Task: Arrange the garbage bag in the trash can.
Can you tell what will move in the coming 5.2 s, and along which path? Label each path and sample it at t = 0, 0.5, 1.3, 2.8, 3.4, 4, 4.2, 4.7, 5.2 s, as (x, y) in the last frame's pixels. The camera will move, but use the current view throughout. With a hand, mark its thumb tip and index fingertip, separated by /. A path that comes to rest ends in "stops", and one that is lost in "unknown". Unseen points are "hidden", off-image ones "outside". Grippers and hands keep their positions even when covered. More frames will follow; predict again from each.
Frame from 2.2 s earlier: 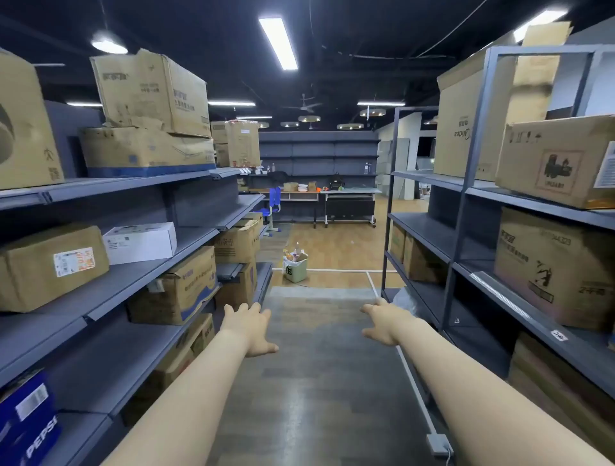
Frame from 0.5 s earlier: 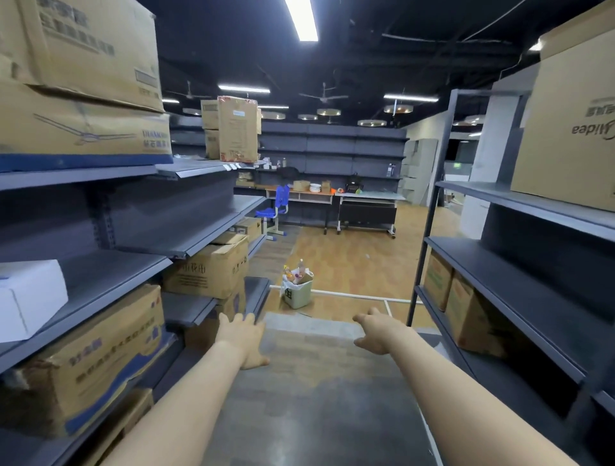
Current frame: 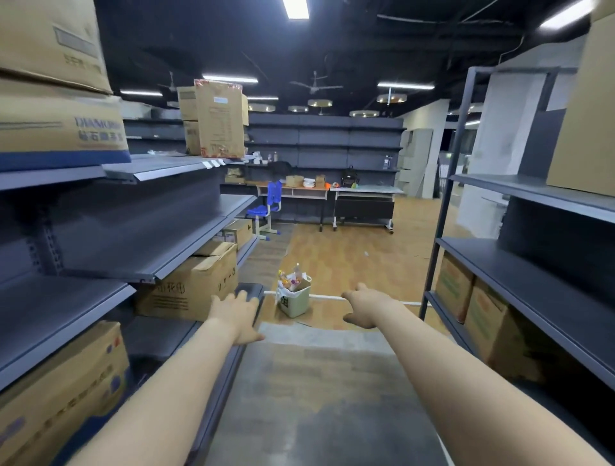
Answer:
left hand: (267, 332)/(255, 298) (281, 287)/(272, 268) (326, 249)/(316, 239) (311, 217)/(301, 213) (302, 217)/(294, 215) (298, 245)/(291, 242) (296, 259)/(289, 255) (297, 290)/(291, 286) (295, 294)/(295, 294)
right hand: (344, 315)/(343, 295) (336, 273)/(336, 261) (360, 248)/(360, 243) (334, 209)/(331, 206) (319, 215)/(315, 213) (311, 243)/(307, 241) (310, 257)/(306, 255) (312, 279)/(308, 274) (316, 287)/(313, 283)

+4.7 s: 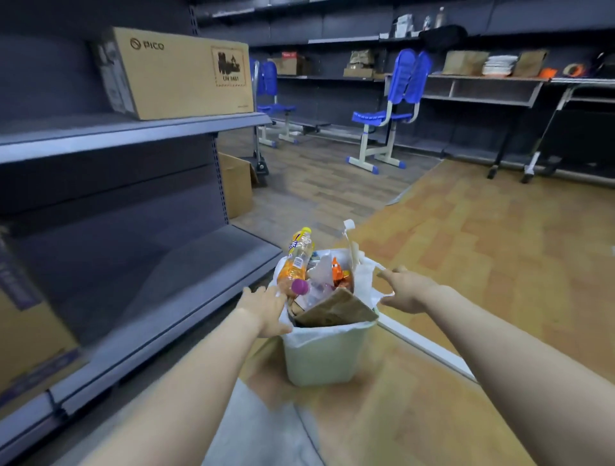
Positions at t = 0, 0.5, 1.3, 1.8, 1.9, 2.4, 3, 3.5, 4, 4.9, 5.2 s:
light green trash can: (324, 351) (328, 352) (337, 374) (332, 368) (330, 369) (333, 372) (333, 372) (360, 358) (338, 366) (332, 367) (332, 369)
white plastic garbage bag: (325, 298) (326, 294) (330, 325) (331, 320) (331, 321) (326, 323) (325, 331) (318, 318) (323, 316) (320, 312) (325, 314)
orange drink bottle with yellow cap: (296, 260) (296, 260) (310, 271) (282, 257) (283, 256) (294, 250) (321, 269) (319, 251) (313, 284) (322, 288) (324, 288)
left hand: (292, 325)/(283, 296) (295, 329)/(302, 326) (324, 267)/(316, 249) (313, 274)/(309, 264) (313, 276)/(311, 265) (303, 289)/(314, 276) (307, 332)/(323, 326) (335, 356)/(332, 368) (288, 386)/(293, 373) (302, 386)/(296, 369) (295, 350)/(292, 344)
right hand: (379, 297)/(376, 272) (391, 339)/(389, 313) (400, 322)/(394, 316) (400, 289)/(397, 289) (394, 289)/(392, 291) (366, 273)/(363, 263) (315, 237)/(363, 220) (313, 232)/(336, 196) (332, 283)/(333, 261) (338, 298)/(338, 278) (343, 276)/(344, 258)

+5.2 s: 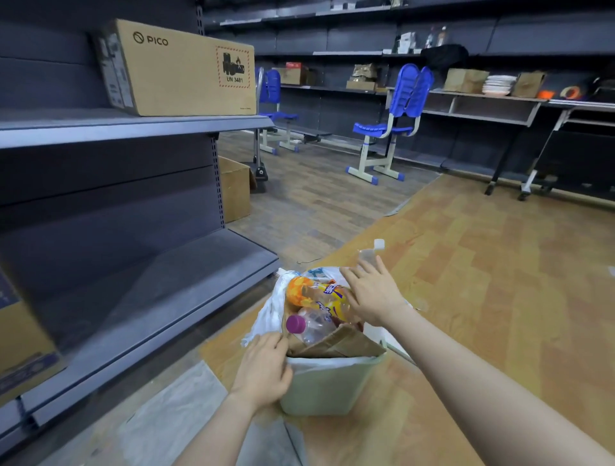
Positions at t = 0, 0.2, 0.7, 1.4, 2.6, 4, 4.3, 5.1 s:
white plastic garbage bag: (322, 325) (326, 323) (326, 323) (336, 328) (336, 321) (332, 307) (338, 305) (343, 300)
orange drink bottle with yellow cap: (322, 298) (356, 302) stops
left hand: (289, 363)/(285, 356) (277, 345)/(276, 335) (269, 338)/(262, 336) (275, 355)/(271, 332) (282, 288)/(286, 274) (345, 367)/(345, 362) (333, 367)/(336, 369) (343, 318)/(348, 333)
right hand: (343, 285)/(344, 266) (397, 281)/(395, 264) (385, 325)/(381, 323) (409, 313)/(401, 304) (417, 260)/(413, 270) (411, 289)/(398, 302) (430, 270)/(415, 287) (440, 240)/(424, 258)

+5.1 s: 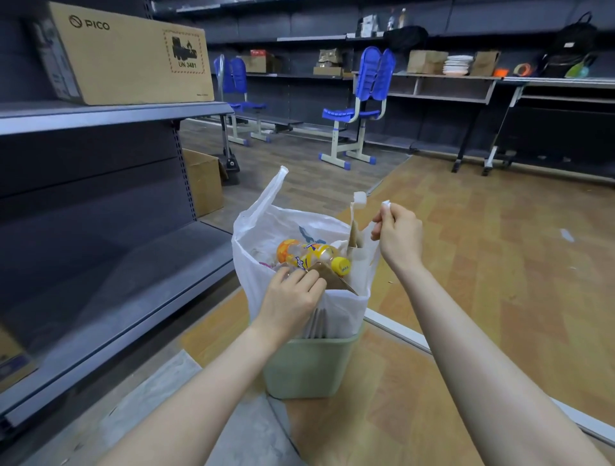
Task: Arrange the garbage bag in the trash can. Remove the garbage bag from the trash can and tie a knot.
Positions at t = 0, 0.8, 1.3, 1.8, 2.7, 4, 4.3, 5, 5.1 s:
light green trash can: (307, 367) (307, 367) (307, 367) (307, 381) (310, 380) (320, 361) stops
white plastic garbage bag: (303, 269) (309, 283) (304, 278) (296, 282) (297, 276) (309, 286) (312, 273) stops
left hand: (302, 284)/(309, 298) (305, 287)/(312, 277) (291, 288)/(301, 288) (295, 373)/(293, 370) (313, 354)/(302, 365) (261, 253)/(263, 250) (271, 184)/(253, 189) (295, 152)/(271, 167) (293, 145)/(272, 162)
right hand: (388, 206)/(375, 224) (316, 259)/(334, 264) (327, 296)/(344, 290) (329, 286)/(347, 281) (324, 266)/(340, 265) (400, 247)/(396, 252) (398, 225)/(399, 233) (386, 158)/(391, 176) (387, 148)/(390, 166)

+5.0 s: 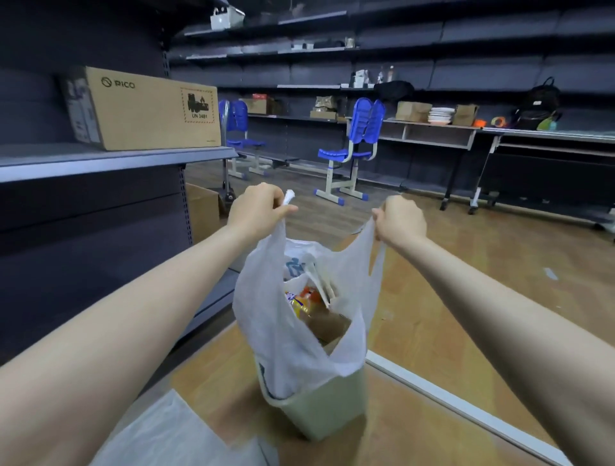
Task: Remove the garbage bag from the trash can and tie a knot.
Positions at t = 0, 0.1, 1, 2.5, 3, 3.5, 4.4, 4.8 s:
light green trash can: (322, 404) (322, 404) (322, 404) (278, 394) (293, 401) (297, 390) (291, 413) (291, 413)
white plastic garbage bag: (303, 312) (306, 311) (353, 324) (305, 300) (286, 301) (276, 287) (297, 315) (295, 320)
left hand: (297, 202)/(275, 215) (296, 197)/(277, 212) (379, 274)/(378, 278) (246, 396)/(259, 356) (287, 445)/(299, 405) (291, 385)/(291, 388) (345, 264)/(314, 245) (358, 262)/(332, 250)
right hand: (377, 209)/(382, 224) (377, 200)/(380, 215) (373, 246)/(380, 252) (345, 225)/(333, 227) (349, 220)/(331, 217) (346, 187)/(330, 182) (334, 230)/(324, 226) (342, 239)/(329, 236)

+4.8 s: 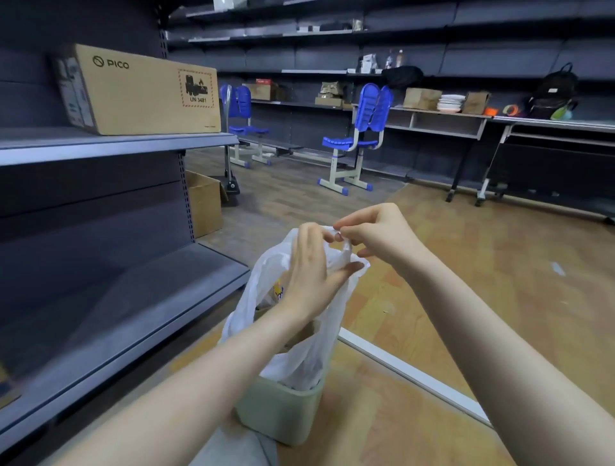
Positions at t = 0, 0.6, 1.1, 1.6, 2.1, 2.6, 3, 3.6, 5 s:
white plastic garbage bag: (293, 317) (299, 325) (298, 329) (301, 314) (304, 328) (308, 329) (309, 334) (309, 329) (305, 325)
left hand: (361, 257)/(334, 244) (335, 249)/(327, 261) (348, 259)/(332, 273) (338, 173)/(320, 204) (368, 245)/(357, 244) (338, 258)/(339, 251) (333, 274)/(357, 279) (310, 254)/(318, 259) (271, 359)/(260, 355)
right hand: (344, 232)/(331, 229) (364, 238)/(359, 233) (338, 270)/(338, 261) (363, 258)/(348, 267) (357, 269)/(361, 283) (338, 275)/(333, 287) (358, 275)/(359, 287) (368, 282)/(368, 283) (351, 305)/(345, 301)

